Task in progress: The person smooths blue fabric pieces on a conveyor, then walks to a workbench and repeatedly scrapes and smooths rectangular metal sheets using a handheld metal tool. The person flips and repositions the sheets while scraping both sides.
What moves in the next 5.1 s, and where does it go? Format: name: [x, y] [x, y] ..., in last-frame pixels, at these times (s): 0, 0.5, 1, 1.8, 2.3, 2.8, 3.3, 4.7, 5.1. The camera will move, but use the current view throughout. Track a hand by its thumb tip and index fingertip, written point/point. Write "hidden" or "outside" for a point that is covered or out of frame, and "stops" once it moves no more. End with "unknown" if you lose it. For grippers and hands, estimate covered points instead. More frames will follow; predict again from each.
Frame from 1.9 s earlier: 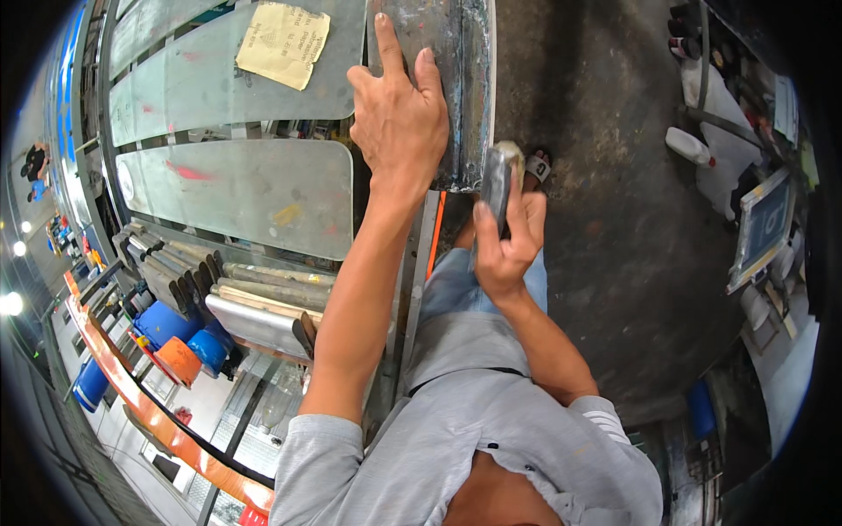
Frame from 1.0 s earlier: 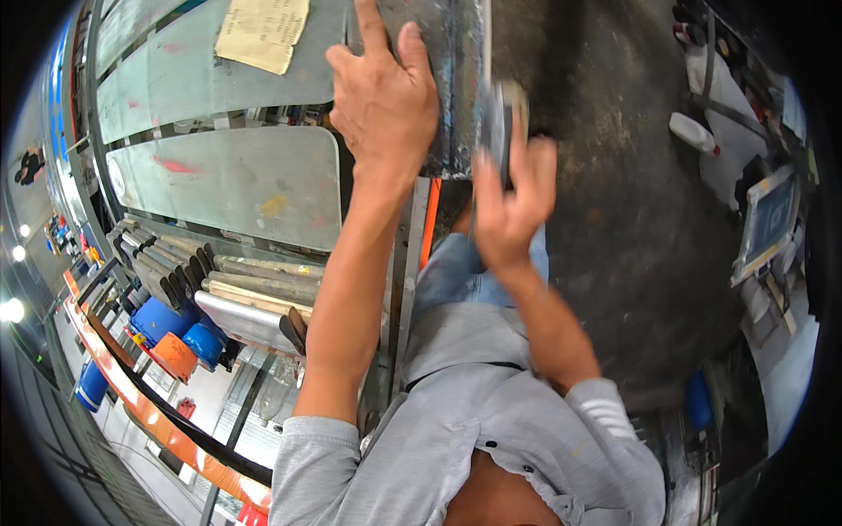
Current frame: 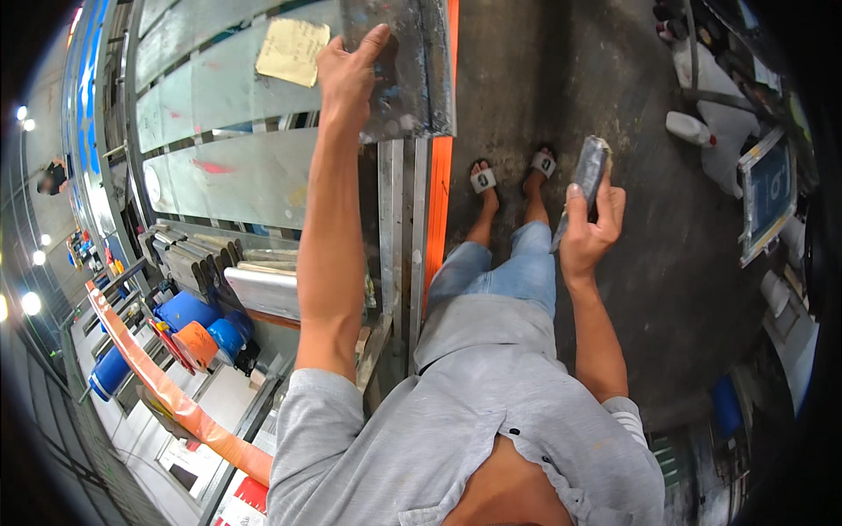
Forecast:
rectangular metal squeegee plate: [399, 63] [412, 82] [413, 88] [417, 85] stops
gray handheld sanding block: [585, 181] [573, 187] [484, 135] [465, 40] outside [472, 47] [509, 174] [467, 46] [469, 31]
left hand: [388, 32]/[374, 40] [374, 113]/[416, 97] [416, 37]/[373, 14] [429, 47]/[383, 19] [430, 50]/[384, 18] [425, 53]/[381, 22] [427, 41]/[383, 16] stops
right hand: [572, 193]/[596, 162] [564, 194]/[581, 164] [477, 152]/[492, 111] [459, 44]/[469, 3] [457, 26]/outside [461, 62]/[468, 25] [499, 192]/[515, 151] [466, 76]/[476, 38] [465, 45]/[474, 5]

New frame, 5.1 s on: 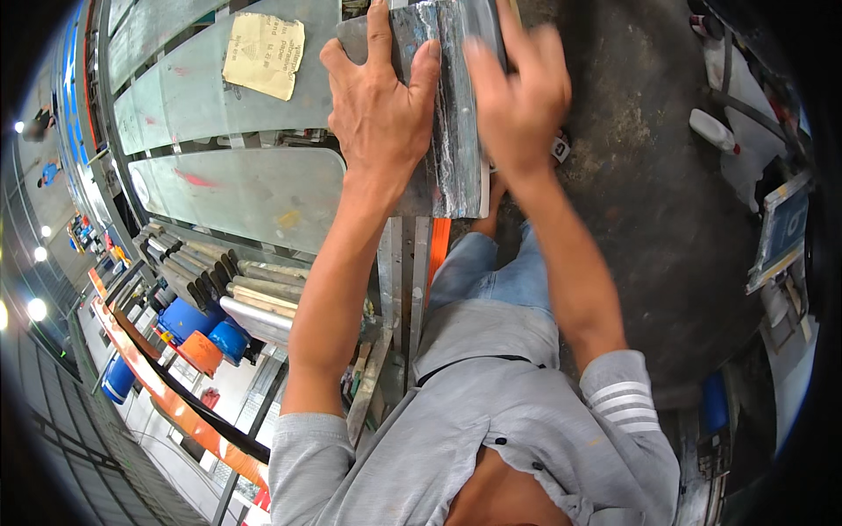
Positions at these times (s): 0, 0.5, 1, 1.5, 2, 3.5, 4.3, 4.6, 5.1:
gray handheld sanding block: [489, 33] [479, 22] [496, 121] [504, 270] [491, 94] [487, 20] [518, 245] [498, 91] [494, 111]
right hand: [482, 51]/outside [476, 44]/outside [481, 125]/[501, 75] [492, 283]/[511, 248] [481, 121]/[503, 66] [479, 35]/outside [504, 263]/[526, 229] [489, 115]/[508, 62] [490, 129]/[499, 75]

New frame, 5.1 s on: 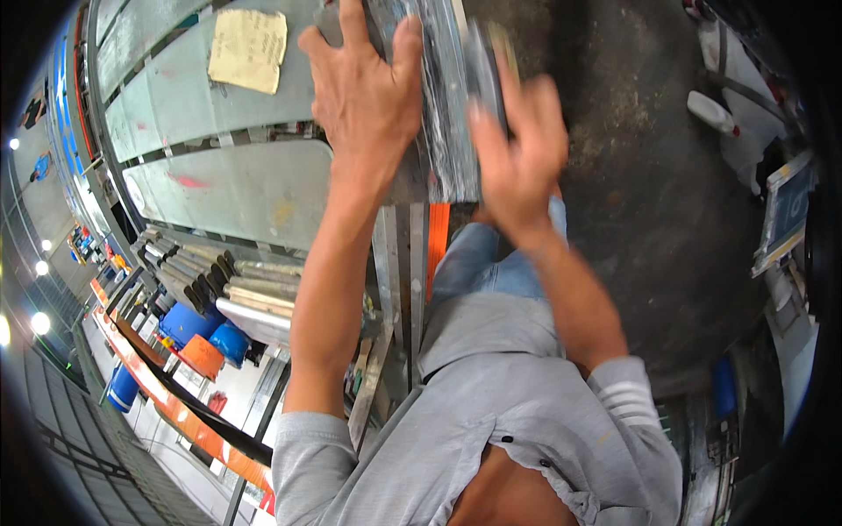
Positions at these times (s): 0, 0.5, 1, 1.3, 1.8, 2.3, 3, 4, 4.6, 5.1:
gray handheld sanding block: [488, 89] [469, 6] [521, 228] [494, 235] [488, 237] [490, 215] outside [490, 76] [498, 119] [510, 264]
left hand: [425, 23]/outside [416, 28]/outside [397, 31]/outside [395, 29]/[331, 0] [396, 27]/outside [398, 31]/[338, 0] [426, 32]/outside [423, 36]/[358, 5] [418, 33]/[354, 4] [420, 25]/outside
right hand: [486, 108]/[493, 51] [467, 31]/outside [507, 256]/[527, 218] [483, 267]/[498, 224] [475, 270]/[492, 227] [480, 248]/[497, 202] outside [478, 98]/[497, 33] [482, 135]/[501, 71] [497, 275]/[517, 243]

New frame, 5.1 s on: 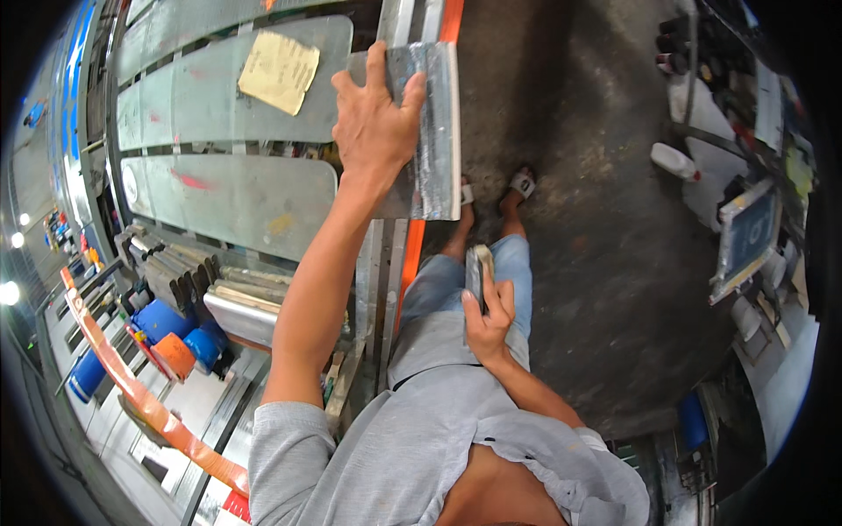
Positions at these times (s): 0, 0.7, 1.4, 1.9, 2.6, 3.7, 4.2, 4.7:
rectangular metal squeegee plate: [408, 129] [526, 208] [645, 250] [689, 267] [729, 317] [719, 317] [737, 281] [735, 268]
gray handheld sanding block: [478, 283] [590, 263] [664, 289] [694, 294] [726, 325] [711, 325] [731, 282] [729, 266]
left hand: [421, 79]/[376, 45] [535, 144]/[545, 166] [673, 200]/[665, 197] [687, 264]/[674, 263] [717, 351]/[708, 340] [716, 359]/[710, 337] [731, 337]/[751, 274] [736, 322]/[753, 260]
right hand: [467, 294]/[484, 264] [600, 263]/[599, 235] [674, 292]/[667, 258] [694, 305]/[707, 269] [736, 331]/[733, 294] [723, 313]/[710, 308] [746, 270]/[740, 263] [742, 259]/[737, 245]

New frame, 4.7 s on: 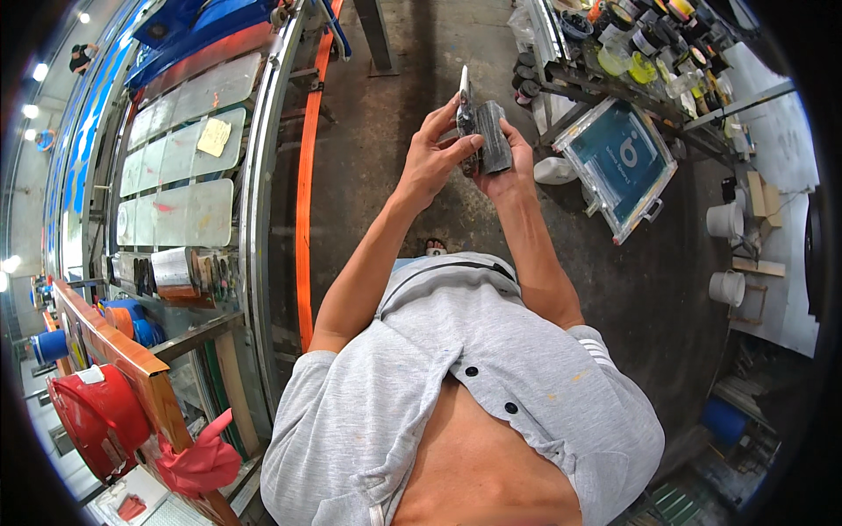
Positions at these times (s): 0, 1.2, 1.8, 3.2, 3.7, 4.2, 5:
rectangular metal squeegee plate: [467, 121] [404, 96] [389, 89] [406, 102] [269, 162] stops
gray handheld sanding block: [492, 137] [482, 171] [476, 180] [482, 178] [479, 211] [296, 184] [290, 163]
left hand: [481, 141]/[462, 98] [376, 81]/[390, 87] [372, 69]/[384, 76] [390, 66]/[396, 63] [252, 133]/[252, 131] [259, 136]/[246, 136] [254, 138]/[243, 140]
right hand: [500, 122]/[479, 116] [490, 152]/[480, 147] [483, 158]/[471, 156] [486, 159]/[478, 155] [480, 198]/[482, 191] [293, 193]/[301, 170] [286, 175]/[294, 152]

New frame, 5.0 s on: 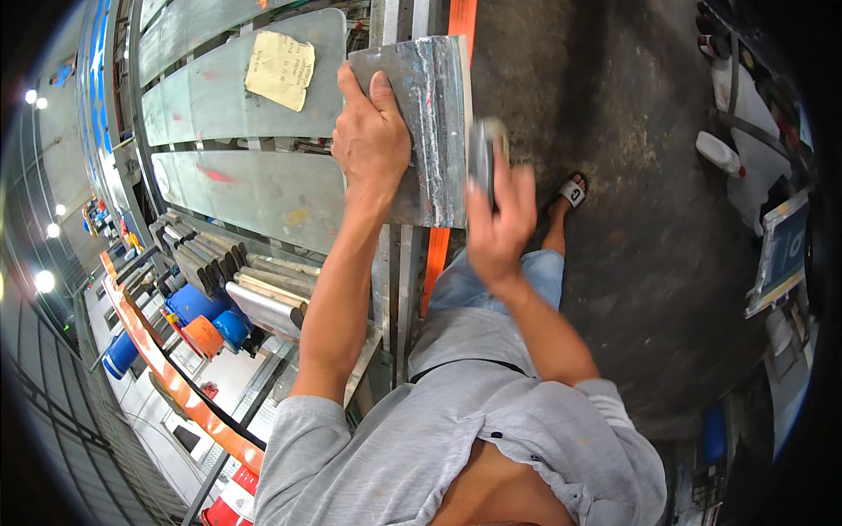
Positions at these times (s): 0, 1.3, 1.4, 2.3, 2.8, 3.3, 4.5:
rectangular metal squeegee plate: [413, 131] [419, 127] [418, 125] [399, 105] [398, 107] [399, 114] [398, 117]
gray handheld sanding block: [484, 168] [476, 22] [475, 26] [584, 227] [475, 197] [447, 70] [461, 116]
left hand: [381, 77]/[349, 70] [383, 68]/[349, 61] [383, 69]/[349, 63] [349, 150]/[386, 139] [407, 75]/[372, 44] [412, 81]/[378, 47] [410, 89]/[374, 55]
right hand: [474, 190]/[495, 146] [474, 83]/[494, 38] [474, 78]/[493, 33] [577, 229]/[602, 199] [471, 208]/[489, 167] [449, 96]/[463, 45] [454, 129]/[470, 76]

